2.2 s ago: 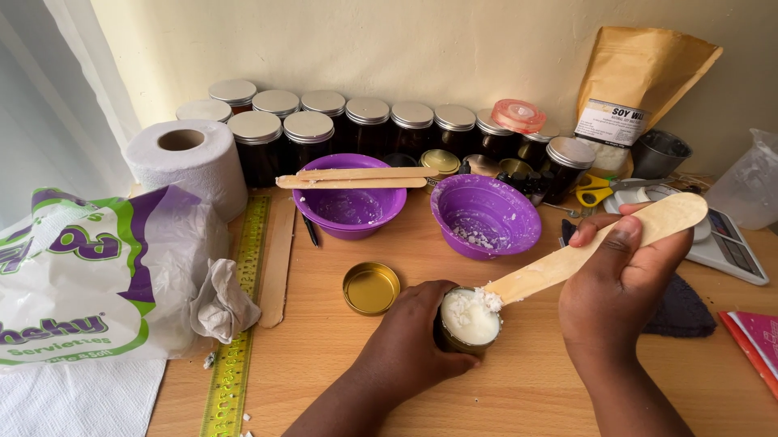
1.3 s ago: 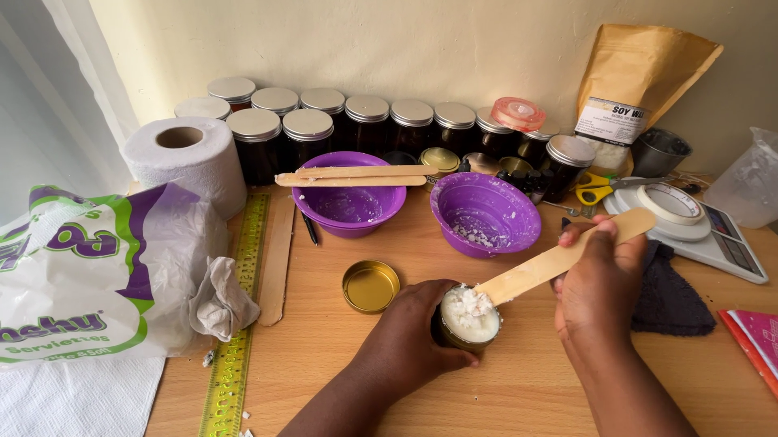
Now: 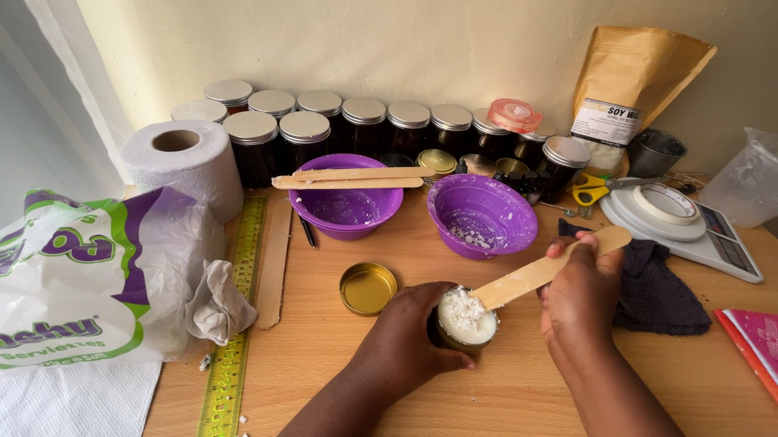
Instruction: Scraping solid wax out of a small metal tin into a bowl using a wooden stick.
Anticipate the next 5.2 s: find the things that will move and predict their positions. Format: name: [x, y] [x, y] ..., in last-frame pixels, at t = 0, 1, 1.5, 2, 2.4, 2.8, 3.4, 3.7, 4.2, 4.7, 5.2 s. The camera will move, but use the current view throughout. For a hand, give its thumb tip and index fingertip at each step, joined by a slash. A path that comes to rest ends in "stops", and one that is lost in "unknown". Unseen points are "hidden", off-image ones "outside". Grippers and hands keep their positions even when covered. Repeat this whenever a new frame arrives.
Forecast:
small gold metal tin of white wax: [464, 323] [465, 321] [464, 323] [463, 322] [464, 322] [466, 321] [465, 322] [470, 285] [483, 183] stops
wide flat wooden stick: [551, 268] [586, 253] [552, 265] [593, 248] [586, 251] [578, 256] [549, 269] [596, 232] [599, 213] [589, 210] [585, 219]
left hand: [476, 369]/[464, 295] [477, 369]/[467, 297] [474, 370]/[465, 299] [473, 367]/[467, 300] [476, 368]/[465, 300] [478, 370]/[467, 300] [478, 370]/[468, 300] [482, 326]/[460, 255] [460, 192]/[488, 152] [457, 184]/[483, 148] [456, 185]/[492, 154]
right hand: [586, 245]/[580, 237] [627, 230]/[625, 226] [594, 239]/[586, 235] [630, 222]/[632, 215] [622, 224]/[622, 218] [620, 233]/[616, 228] [586, 241]/[577, 237] [642, 202]/[643, 204] [638, 208]/[613, 213] [630, 210]/[602, 213] [605, 221]/[603, 222]

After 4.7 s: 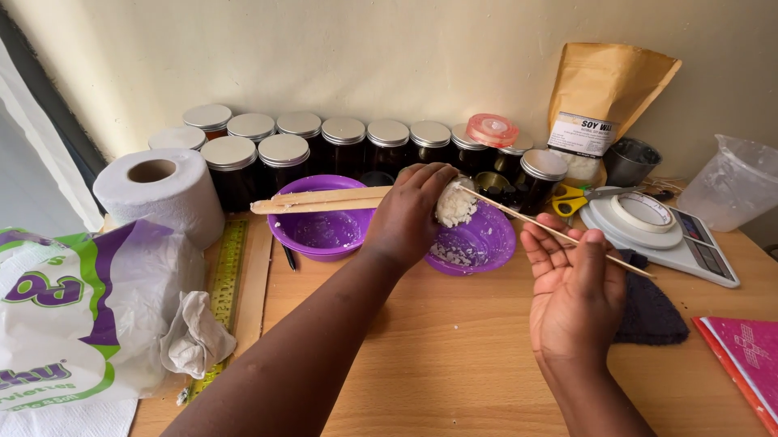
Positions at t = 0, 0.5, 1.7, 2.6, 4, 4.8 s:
small gold metal tin of white wax: [453, 203] [454, 207] [454, 198] [448, 190] [440, 329] [440, 329]
wide flat wooden stick: [557, 232] [552, 243] [550, 251] [473, 250] [517, 258] [519, 258]
long flat wooden stick: [253, 285] [253, 285] [253, 285] [253, 285] [253, 285] [251, 259]
left hand: [432, 206]/[456, 171] [431, 207]/[465, 176] [438, 202]/[469, 174] [432, 198]/[445, 184] [355, 257]/[351, 236] [240, 294]/[235, 292]
right hand: [595, 232]/[569, 235] [570, 245]/[569, 246] [564, 253]/[567, 255] [482, 285]/[451, 263] [521, 259]/[531, 250] [529, 254]/[535, 248]

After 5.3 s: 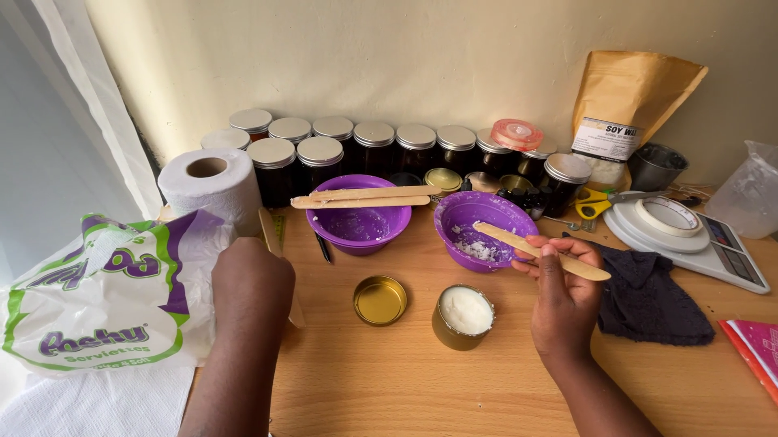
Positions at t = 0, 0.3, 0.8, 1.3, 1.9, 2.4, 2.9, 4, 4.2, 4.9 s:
wide flat wooden stick: [541, 251] [541, 251] [540, 252] [545, 252] [540, 253] [540, 252] [522, 257] [563, 246] [547, 249] [589, 257]
wide flat wooden stick: [376, 192] [376, 192] [376, 192] [378, 187] [440, 205] [417, 237] [445, 242] [439, 247] stops
long flat wooden stick: [281, 265] [282, 263] [299, 257] stops
left hand: [277, 266]/[264, 269] [278, 268]/[269, 266] [378, 190]/[396, 178] [406, 202]/[402, 190] [430, 196]/[417, 204] [402, 235]/[410, 230] [447, 247]/[449, 240] stops
right hand: [551, 247]/[554, 243] [550, 247]/[553, 243] [548, 251]/[552, 248] [555, 249]/[560, 244] [546, 250]/[552, 250] [552, 253]/[550, 247] [526, 255]/[525, 266] [579, 244]/[581, 247] [564, 246]/[562, 251] [611, 253]/[613, 256]

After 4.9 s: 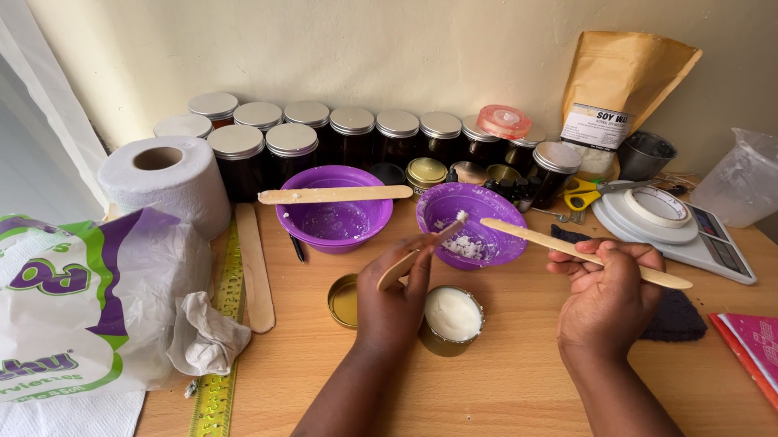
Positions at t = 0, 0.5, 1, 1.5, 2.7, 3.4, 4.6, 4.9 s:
wide flat wooden stick: [585, 254] [551, 236] [523, 256] [505, 255] [569, 238] [566, 238] [559, 243] [559, 270]
wide flat wooden stick: [422, 251] [418, 255] [410, 250] [413, 254] [417, 222] [431, 234] [424, 215] [424, 215]
left hand: [428, 250]/[437, 240] [428, 252]/[433, 251] [417, 247]/[427, 248] [417, 255]/[430, 253] [407, 245]/[367, 198] [402, 239]/[381, 222] [390, 251]/[414, 266] [444, 312]/[407, 276]
right hand: [609, 250]/[611, 252] [576, 244]/[550, 230] [530, 261]/[517, 258] [502, 273]/[496, 266] [603, 236]/[600, 233] [599, 234]/[597, 232] [612, 225]/[615, 237] [605, 230]/[614, 233]

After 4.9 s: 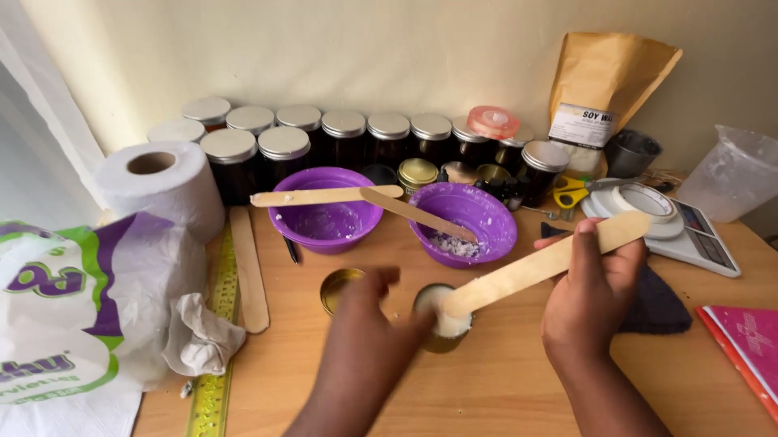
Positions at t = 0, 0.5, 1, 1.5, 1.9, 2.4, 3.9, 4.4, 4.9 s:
wide flat wooden stick: [545, 265] [562, 266] [551, 255] [554, 273] stops
left hand: [433, 307]/[397, 274] [471, 377]/[429, 277] [450, 350]/[436, 294] [460, 365]/[424, 286] [460, 364]/[432, 291] stops
right hand: [587, 225]/[596, 227] [620, 219]/[606, 206] [605, 202]/[608, 194] [659, 233]/[622, 222] [635, 225]/[608, 213] [650, 226]/[608, 226] stops

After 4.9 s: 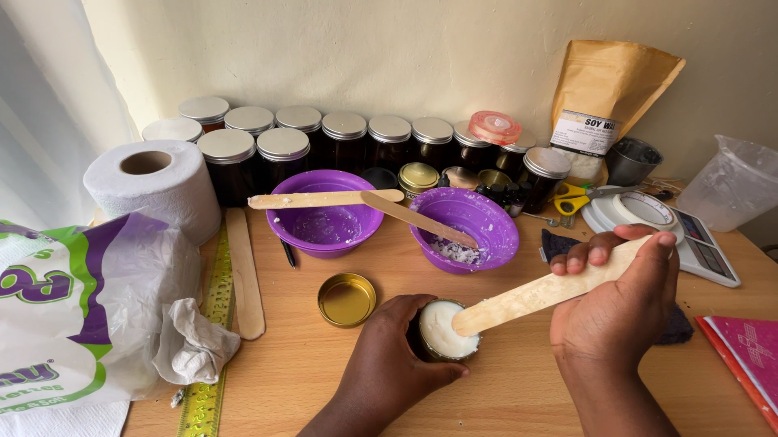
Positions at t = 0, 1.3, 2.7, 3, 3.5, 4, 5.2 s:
small gold metal tin of white wax: [446, 333] [457, 346] stops
wide flat wooden stick: [559, 286] [570, 295] [541, 308] [542, 305] [586, 299] [582, 298] [552, 304]
left hand: [466, 375]/[439, 302] [476, 398]/[467, 328] [476, 401]/[469, 325] [454, 393]/[444, 305] [466, 389]/[455, 318] [469, 392]/[457, 322] [469, 395]/[458, 321]
right hand: [667, 237]/[624, 238] [669, 233]/[637, 240] [619, 263]/[597, 262] [600, 275]/[605, 266] [695, 237]/[658, 242] [687, 238]/[652, 243] [634, 258]/[614, 260]

